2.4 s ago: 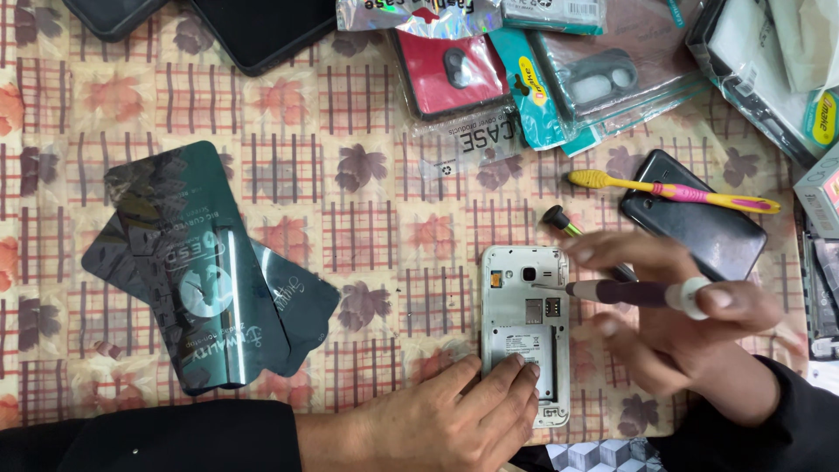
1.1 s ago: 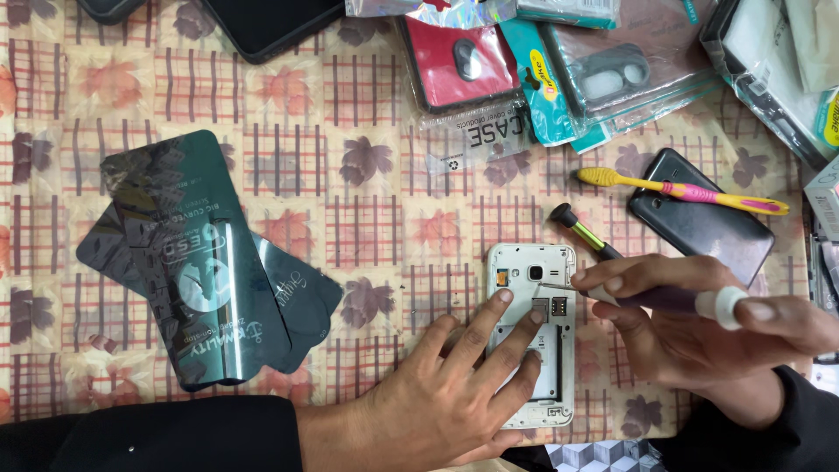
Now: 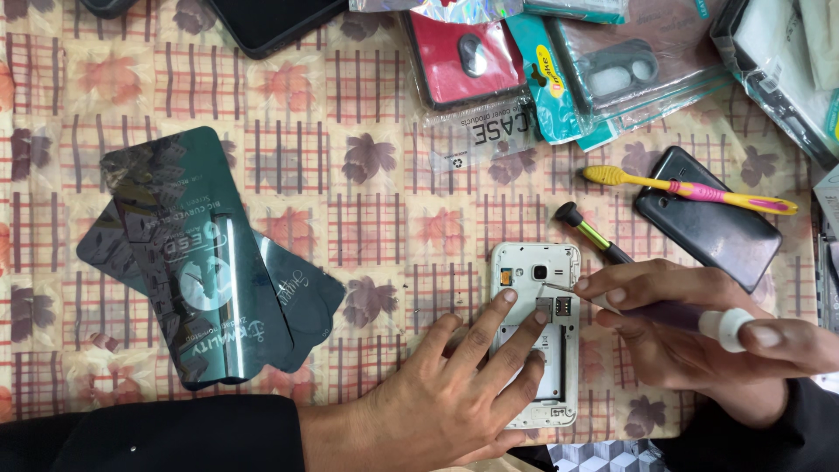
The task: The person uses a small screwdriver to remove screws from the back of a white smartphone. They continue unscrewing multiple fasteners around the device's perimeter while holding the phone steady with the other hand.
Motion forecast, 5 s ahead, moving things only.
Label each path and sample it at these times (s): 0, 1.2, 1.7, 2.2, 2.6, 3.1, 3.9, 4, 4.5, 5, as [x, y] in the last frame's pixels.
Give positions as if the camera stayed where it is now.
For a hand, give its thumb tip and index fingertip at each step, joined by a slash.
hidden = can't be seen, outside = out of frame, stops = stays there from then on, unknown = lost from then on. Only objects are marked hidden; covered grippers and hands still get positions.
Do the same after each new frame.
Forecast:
purple screwdriver with white cap: [662, 312] [601, 309] [614, 305] [622, 308] [637, 316] [634, 317] [650, 286] [648, 287] [631, 293] [628, 310]
left hand: [524, 445]/[522, 358] [508, 385]/[513, 355] [508, 379]/[512, 354] [512, 390]/[517, 357] [515, 402]/[517, 355] [526, 439]/[516, 356] [516, 408]/[515, 353] [517, 410]/[516, 354] [523, 439]/[518, 356] [513, 433]/[517, 354]
right hand: [622, 326]/[630, 289] [569, 320]/[661, 318] [610, 324]/[586, 295] [583, 315]/[582, 303] [584, 318]/[593, 303] [584, 314]/[647, 314] [760, 298]/[612, 277] [761, 300]/[616, 273] [716, 305]/[603, 279] [656, 334]/[601, 302]

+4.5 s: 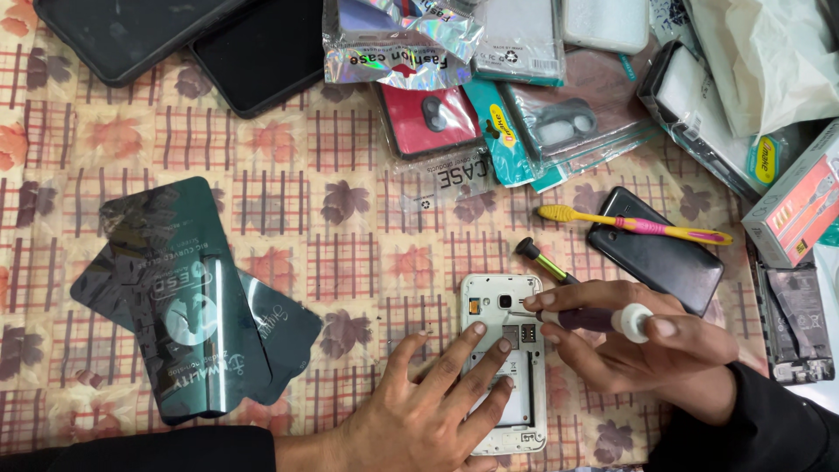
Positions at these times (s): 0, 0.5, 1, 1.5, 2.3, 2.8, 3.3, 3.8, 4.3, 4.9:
purple screwdriver with white cap: [586, 319] [581, 331] [593, 340] [586, 340] [580, 341] [575, 334] [603, 337] [590, 338] stops
left hand: [502, 465]/[493, 385] [493, 462]/[492, 383] [504, 461]/[494, 388] [498, 451]/[495, 386] [495, 439]/[497, 382] stops
right hand: [652, 322]/[563, 310] [604, 349]/[559, 327] [624, 366]/[571, 329] [610, 366]/[559, 323] [583, 365]/[556, 321] [541, 346]/[605, 324] [575, 355]/[568, 330] [558, 343]/[579, 329] [555, 346]/[585, 340] [567, 354]/[559, 332]

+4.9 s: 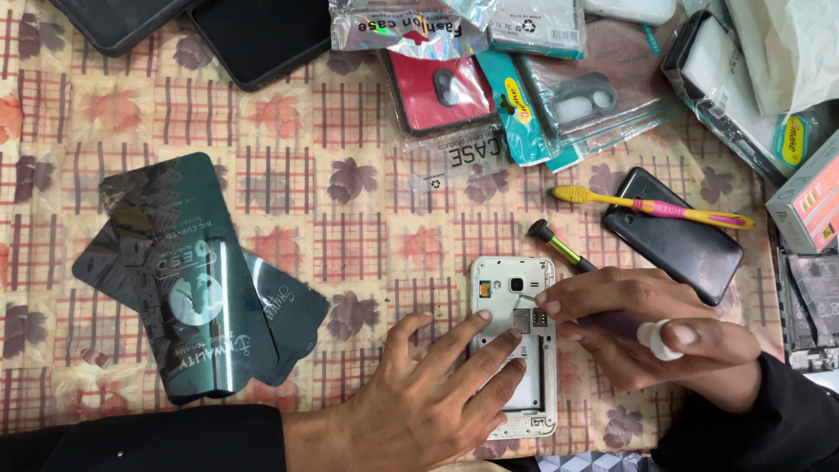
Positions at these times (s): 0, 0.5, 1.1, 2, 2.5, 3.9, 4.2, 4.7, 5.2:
purple screwdriver with white cap: [610, 323] [627, 328] [631, 337] [611, 332] [604, 318] [620, 262] [624, 263] [622, 270] [628, 272]
left hand: [501, 421]/[507, 366] [500, 390]/[502, 311] [502, 393]/[514, 314] [499, 392]/[516, 319] [499, 392]/[516, 319] [497, 397]/[502, 325] [497, 398]/[500, 324] [495, 398]/[498, 324] [498, 390]/[498, 320]
right hand: [581, 336]/[574, 314] [590, 350]/[585, 315] [589, 355]/[596, 327] [574, 348]/[571, 319] [585, 326]/[656, 312] [572, 269]/[668, 253] [575, 272]/[673, 246] [577, 275]/[674, 253] [582, 289]/[671, 255]

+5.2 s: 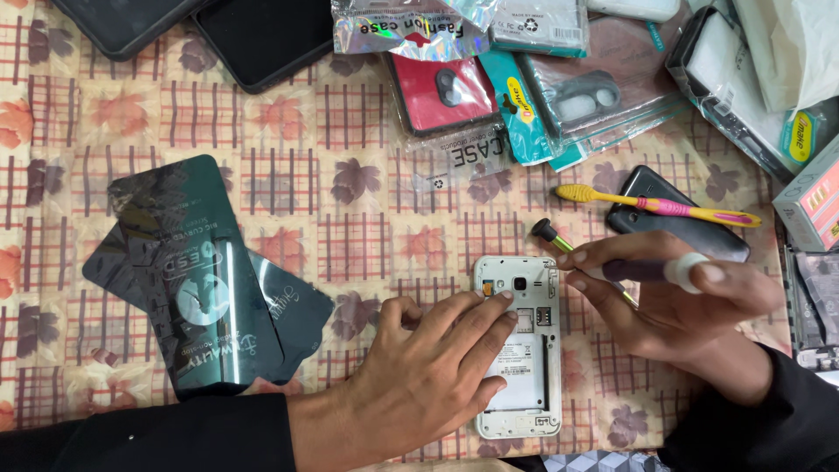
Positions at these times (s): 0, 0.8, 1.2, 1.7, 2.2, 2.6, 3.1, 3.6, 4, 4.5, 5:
purple screwdriver with white cap: [632, 270] [625, 272] [658, 281] [671, 380] [677, 377] [691, 334] [677, 297] [666, 295] [668, 302] [664, 302] [644, 305]
left hand: [500, 389]/[501, 319] [501, 390]/[501, 320] [499, 391]/[500, 321] [500, 366]/[494, 345] [503, 349]/[498, 332] [399, 276]/[398, 272] [388, 326]/[399, 254] [405, 285]/[397, 267] [438, 305]/[446, 294] [387, 290]/[405, 284] [482, 436]/[473, 351]
right hand: [586, 287]/[675, 253] [580, 279]/[679, 259] [601, 293]/[666, 252] [586, 385]/[596, 367] [594, 378]/[606, 355] [610, 345]/[604, 323] [604, 299]/[738, 287] [601, 297]/[735, 297] [597, 297]/[734, 292] [611, 319]/[623, 272] [699, 308]/[603, 304]

